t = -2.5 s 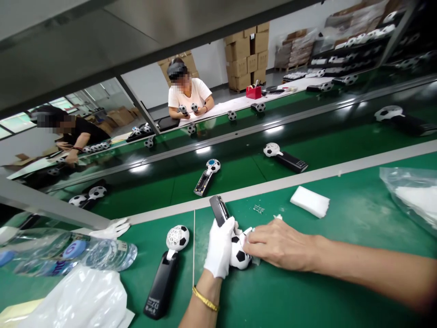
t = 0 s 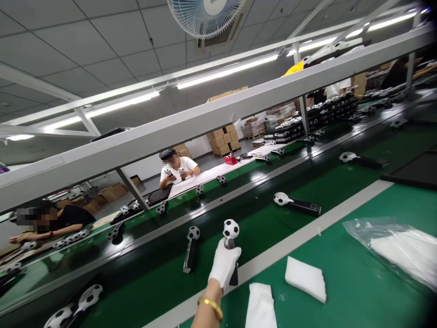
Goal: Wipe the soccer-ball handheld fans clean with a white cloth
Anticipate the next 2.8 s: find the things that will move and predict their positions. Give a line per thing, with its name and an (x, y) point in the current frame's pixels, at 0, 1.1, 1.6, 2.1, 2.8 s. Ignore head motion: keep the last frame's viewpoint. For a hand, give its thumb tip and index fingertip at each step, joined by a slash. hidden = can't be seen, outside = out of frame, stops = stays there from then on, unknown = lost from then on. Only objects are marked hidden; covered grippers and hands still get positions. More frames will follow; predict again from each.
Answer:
soccer-ball handheld fan: (231, 248) outside outside outside outside
left hand: (237, 249)/(233, 244) outside outside outside outside

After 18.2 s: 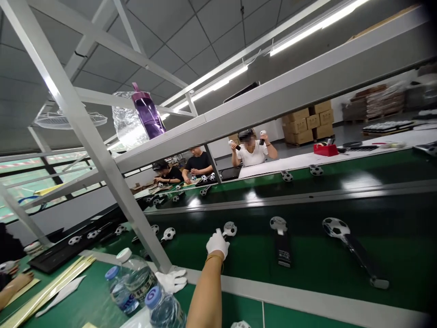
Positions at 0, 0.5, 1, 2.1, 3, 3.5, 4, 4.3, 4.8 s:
soccer-ball handheld fan: (227, 234) outside outside outside (363, 235) stops
soccer-ball handheld fan: (240, 324) (240, 324) (240, 324) (240, 324) outside outside outside outside outside
left hand: (228, 243)/(221, 231) (302, 306)/(304, 303) outside outside/(375, 322) outside/(237, 317) outside outside outside outside

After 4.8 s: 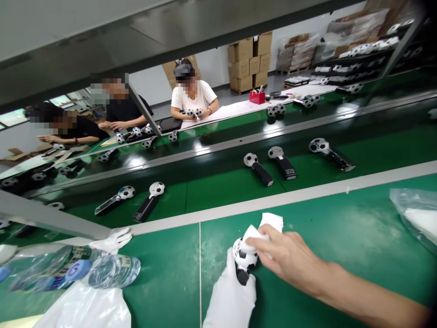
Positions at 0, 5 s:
soccer-ball handheld fan: (244, 261) (285, 160)
white foam sponge block: (255, 238) (328, 224)
right hand: (266, 248)/(249, 244) (252, 198)/(247, 200)

